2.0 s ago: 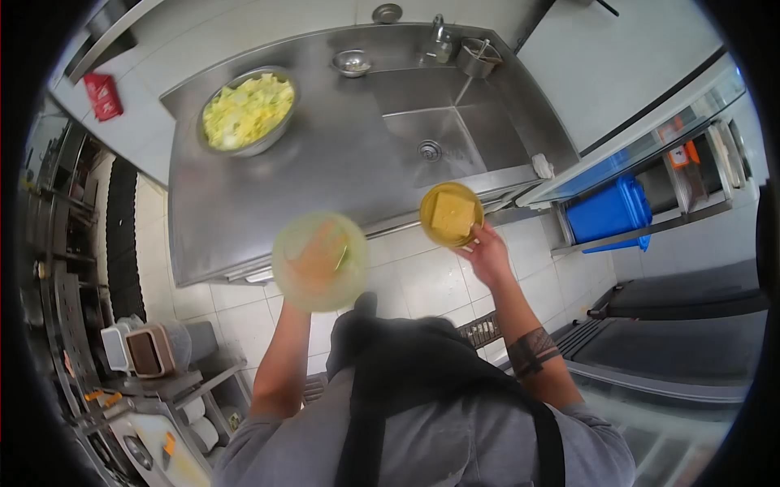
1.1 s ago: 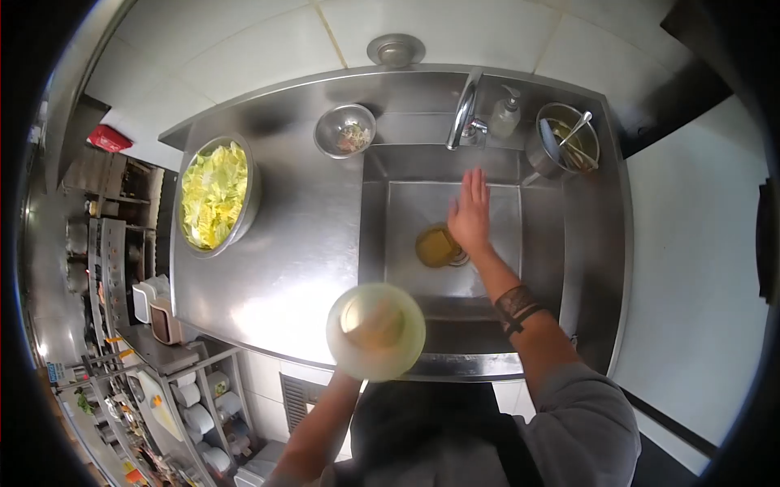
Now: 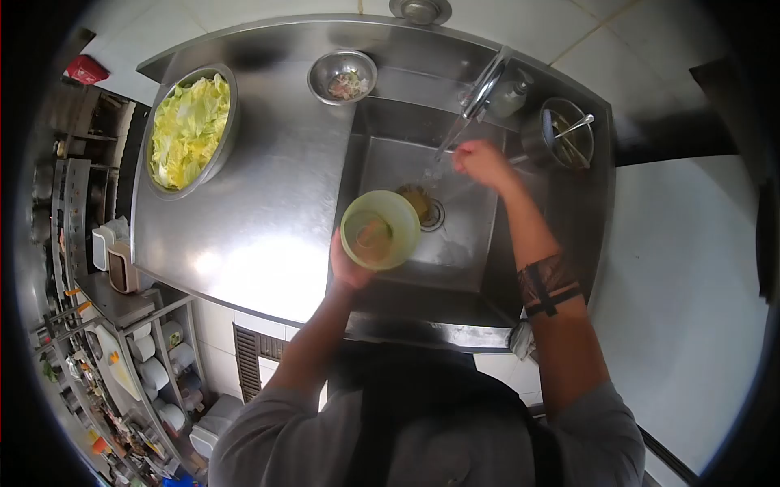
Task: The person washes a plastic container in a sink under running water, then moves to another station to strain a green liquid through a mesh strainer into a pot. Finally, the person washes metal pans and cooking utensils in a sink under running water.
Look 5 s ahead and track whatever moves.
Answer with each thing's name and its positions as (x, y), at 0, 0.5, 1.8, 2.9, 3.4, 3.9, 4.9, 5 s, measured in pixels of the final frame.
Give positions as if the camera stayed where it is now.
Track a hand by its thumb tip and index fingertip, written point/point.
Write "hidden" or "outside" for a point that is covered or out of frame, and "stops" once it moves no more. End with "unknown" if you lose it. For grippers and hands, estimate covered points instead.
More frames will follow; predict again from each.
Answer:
translucent plastic container: (379, 230) (413, 165) (441, 155) (412, 185) (409, 229) (405, 205) (415, 189) (419, 193)
blue sponge: (547, 128) (547, 128) hidden (466, 166) (468, 193) (420, 205) (408, 195) (412, 238)
left hand: (341, 226)/(366, 214) (373, 168)/(405, 162) (442, 152)/(447, 139) (446, 218)/(443, 201) (423, 211)/(432, 200) (380, 207)/(384, 206) (378, 182)/(393, 175) (392, 179)/(407, 179)
right hand: (453, 155)/(456, 161) (433, 169)/(432, 159) (554, 118)/(554, 119) (462, 169)/(473, 157) (467, 192)/(460, 180) (419, 193)/(417, 184) (414, 221)/(419, 193) (407, 249)/(395, 224)

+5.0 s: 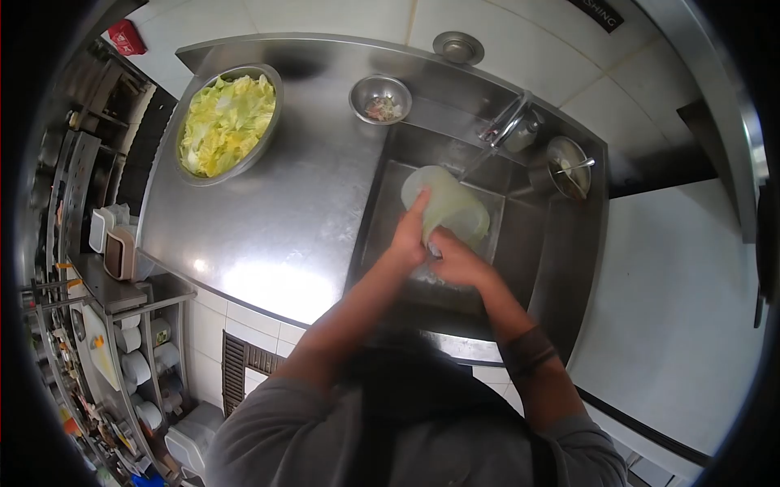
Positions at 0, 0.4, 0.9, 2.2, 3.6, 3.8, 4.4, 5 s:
translucent plastic container: (446, 208) (456, 207) (475, 219) (465, 207) (453, 223) (458, 226) (460, 234) (473, 250)
blue sponge: (436, 247) hidden hidden hidden (499, 211) (502, 219) (496, 219) (495, 225)
left hand: (425, 193)/(434, 197) (455, 205)/(436, 186) (459, 203)/(443, 195) (464, 213)/(430, 182) (414, 210)/(430, 210) (446, 228)/(432, 206) (449, 241)/(439, 216) (444, 281)/(465, 226)
right hand: (432, 256)/(423, 233) (440, 214)/(438, 201) (447, 206)/(439, 193) (435, 224)/(441, 202) (524, 213)/(503, 195) (500, 206)/(508, 206) (498, 203)/(492, 212) (498, 203)/(491, 225)

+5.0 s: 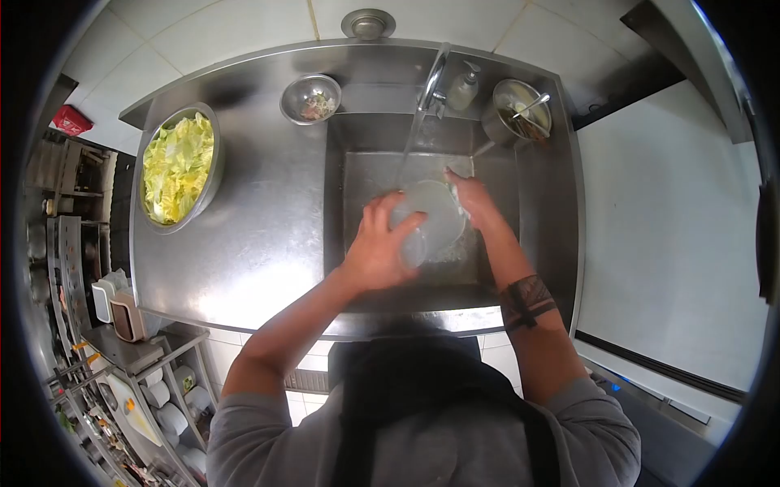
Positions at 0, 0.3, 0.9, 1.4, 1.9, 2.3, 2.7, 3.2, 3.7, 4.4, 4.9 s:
translucent plastic container: (427, 222) (398, 199) (396, 190) (409, 201) (430, 220) (393, 202) (426, 223) (440, 197) (440, 195) (402, 184) (412, 201)
blue sponge: (455, 189) (448, 181) (452, 183) (447, 174) (452, 184) (439, 202) (430, 194) (419, 185) (411, 178) (437, 209) (463, 187)
left hand: (408, 260)/(409, 199) (388, 206)/(373, 181) (362, 186)/(366, 174) (399, 222)/(377, 185) (416, 241)/(399, 191) (349, 185)/(383, 189) (387, 194)/(401, 196) (410, 183)/(404, 184) (409, 186)/(398, 179) (376, 172)/(364, 183) (391, 215)/(375, 186)
right hand: (450, 165)/(452, 190) (426, 172)/(435, 160) (451, 164)/(438, 180) (447, 151)/(449, 167) (447, 162)/(449, 182) (426, 204)/(423, 201) (387, 216)/(388, 203) (401, 202)/(399, 183) (423, 185)/(412, 179) (445, 186)/(429, 177) (456, 173)/(450, 180)

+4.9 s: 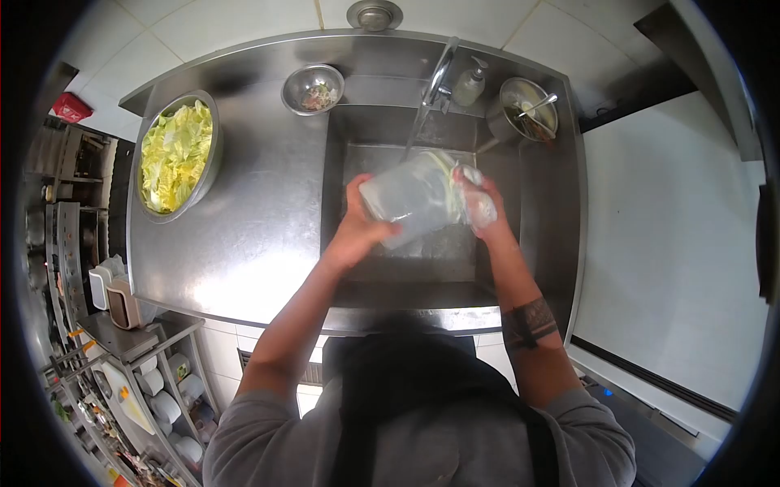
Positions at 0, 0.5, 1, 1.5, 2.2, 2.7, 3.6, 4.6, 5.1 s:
translucent plastic container: (412, 198) (407, 202) (411, 194) (417, 205) (443, 197) (410, 170) (383, 147) (416, 173) (407, 173)
blue sponge: (466, 185) (458, 191) (465, 186) (461, 179) (483, 141) (517, 116) stops
left hand: (391, 212)/(375, 181) (370, 198)/(397, 193) (387, 195)/(382, 170) (409, 237)/(392, 188) (411, 245)/(450, 216) (396, 152)/(400, 158) (350, 151)/(376, 148) (376, 152)/(386, 166) (423, 200)/(423, 192)
right hand: (459, 171)/(452, 177) (446, 179)/(448, 184) (458, 167)/(454, 178) (448, 158)/(443, 171) (477, 130)/(477, 127) (392, 113)/(389, 120) (397, 159)/(402, 147) (388, 118)/(387, 124) (394, 126)/(395, 135)

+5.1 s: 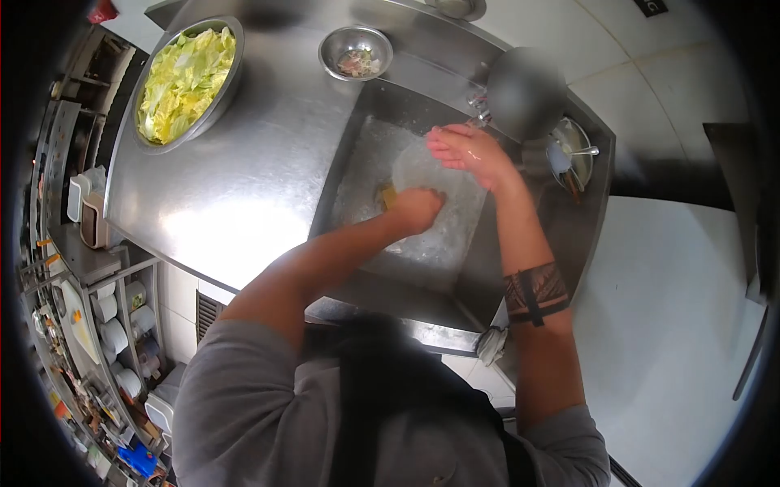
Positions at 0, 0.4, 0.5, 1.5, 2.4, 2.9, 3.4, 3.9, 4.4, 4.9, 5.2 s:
translucent plastic container: (427, 174) (413, 142) (414, 139) (429, 168) (398, 163) (414, 154) (414, 169) (369, 217) (253, 150) (261, 154) (261, 154)
yellow round lid: (390, 197) (390, 197) (390, 197) (390, 197) (390, 197) (390, 197) (390, 197) (398, 184) (439, 143) (417, 149) (439, 162)
left hand: (434, 209)/(436, 199) (431, 179)/(430, 180) (431, 182)/(429, 179) (406, 134)/(408, 140) (411, 193)/(409, 187) (418, 189)/(417, 180) (377, 141)/(387, 151) (319, 173)/(329, 178) (288, 170)/(270, 153) (392, 122)/(423, 125) (418, 132)/(432, 134)
right hand: (438, 127)/(432, 135) (449, 113)/(438, 121) (451, 114)/(441, 122) (446, 115)/(440, 127) (450, 119)/(439, 125) (438, 119)/(431, 126) (422, 214)/(425, 209) (400, 189)/(404, 183) (454, 127)/(453, 124) (428, 167)/(429, 152) (461, 138)/(457, 135)

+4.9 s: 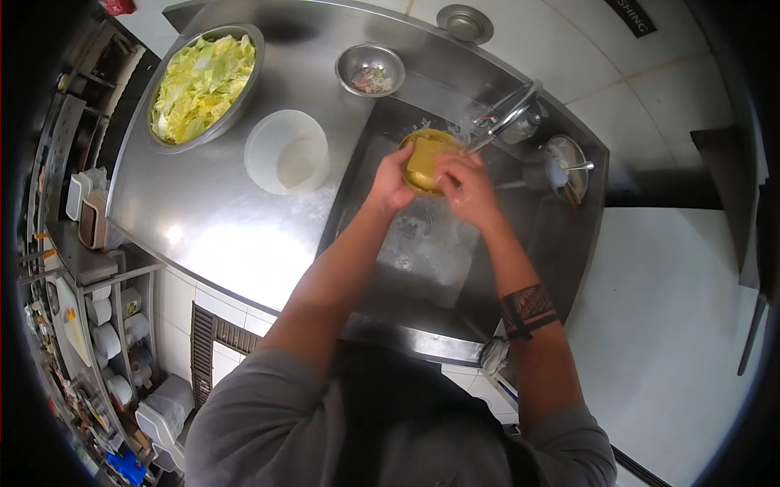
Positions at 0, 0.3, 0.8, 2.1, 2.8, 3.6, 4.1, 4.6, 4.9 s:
translucent plastic container: (286, 152) (286, 152) (286, 152) (286, 152) (286, 152) (286, 152) (247, 208) (89, 213) (72, 195)
yellow round lid: (430, 162) (451, 175) (456, 159) (382, 276) (409, 300) (209, 386) (117, 356) (73, 322) (47, 294)
left hand: (405, 137)/(434, 140) (430, 147)/(441, 149) (427, 155)/(431, 148) (379, 282)/(389, 273) (388, 274)/(399, 267) (214, 367)/(222, 347) (125, 340)/(127, 333) (80, 318)/(81, 315) (57, 299)/(56, 298)
right hand: (439, 179)/(441, 165) (468, 154)/(464, 151) (482, 156)/(476, 156) (505, 127)/(495, 130) (430, 295)/(423, 274) (239, 362)/(242, 336) (218, 238)/(226, 228) (67, 189)/(79, 194) (67, 200)/(75, 186)

